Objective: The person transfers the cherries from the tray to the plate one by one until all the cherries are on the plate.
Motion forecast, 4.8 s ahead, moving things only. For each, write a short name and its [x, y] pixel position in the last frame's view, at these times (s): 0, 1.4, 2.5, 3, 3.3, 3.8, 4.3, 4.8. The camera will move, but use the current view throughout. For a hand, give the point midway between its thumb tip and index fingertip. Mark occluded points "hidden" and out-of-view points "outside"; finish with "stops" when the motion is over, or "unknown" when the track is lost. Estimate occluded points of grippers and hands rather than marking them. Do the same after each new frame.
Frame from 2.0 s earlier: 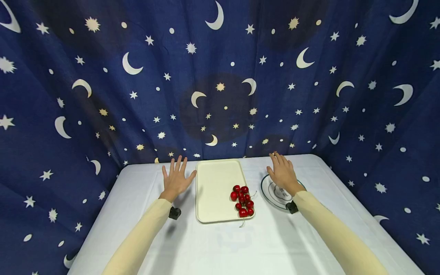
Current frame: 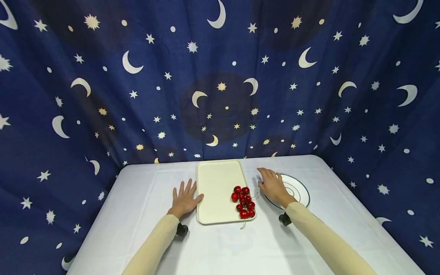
red cherry: [245, 191] [245, 189] [248, 184] [256, 181] [262, 179] [268, 181] stops
right hand: [266, 175] [249, 187] [252, 185] [260, 182] [266, 181] [273, 181] [277, 184] [277, 184]

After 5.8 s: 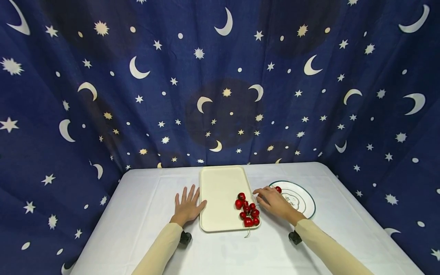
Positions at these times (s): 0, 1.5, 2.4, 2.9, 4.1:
red cherry: [252, 206] [255, 200] [271, 194] [273, 196] hidden
right hand: [262, 197] [266, 195] [282, 189] [286, 192] [274, 192]

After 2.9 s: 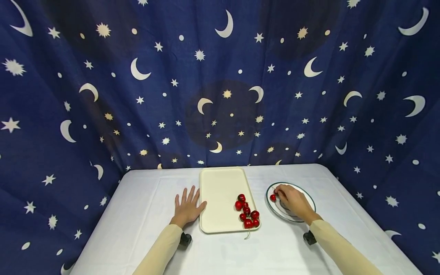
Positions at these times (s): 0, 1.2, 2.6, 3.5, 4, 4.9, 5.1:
red cherry: [254, 215] [254, 215] [254, 212] hidden hidden [271, 197] [271, 196]
right hand: [286, 193] [274, 193] [257, 210] [262, 206] [267, 202] [274, 198] [274, 197]

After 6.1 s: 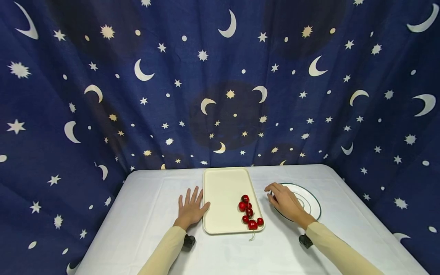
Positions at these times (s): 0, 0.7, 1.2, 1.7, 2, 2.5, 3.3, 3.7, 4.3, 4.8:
red cherry: [245, 199] [245, 199] [245, 199] [246, 200] [247, 198] [253, 193] [272, 189] [275, 190] [276, 191] [295, 206]
right hand: [274, 194] [256, 195] [253, 199] [253, 200] [254, 199] [258, 194] [279, 190] [283, 191] [282, 190] [271, 189]

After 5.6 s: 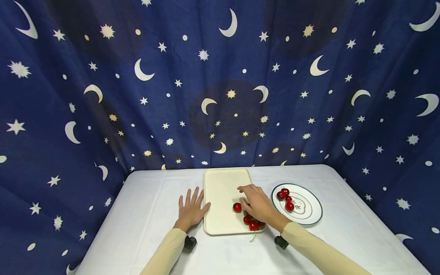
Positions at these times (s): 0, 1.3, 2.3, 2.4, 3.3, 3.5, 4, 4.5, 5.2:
red cherry: [237, 207] [238, 206] [257, 192] [261, 193] [272, 195] [275, 195] [276, 197] [277, 198] [280, 199]
right hand: [246, 195] [240, 206] [261, 191] [265, 192] [277, 196] [280, 195] [282, 197] [276, 197] [257, 203]

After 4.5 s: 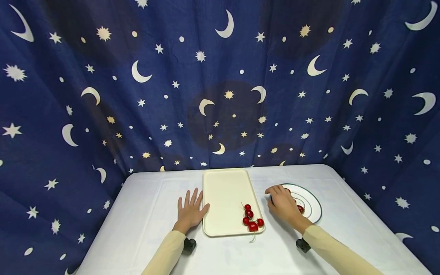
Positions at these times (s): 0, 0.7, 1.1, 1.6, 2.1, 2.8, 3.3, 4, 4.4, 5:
red cherry: [247, 207] [247, 207] [247, 207] [246, 207] [250, 207] [265, 194] [276, 194] [276, 197] hidden hidden
right hand: [275, 197] [256, 204] [254, 208] [254, 208] [257, 208] [272, 196] [283, 195] [283, 196] [274, 196] [259, 202]

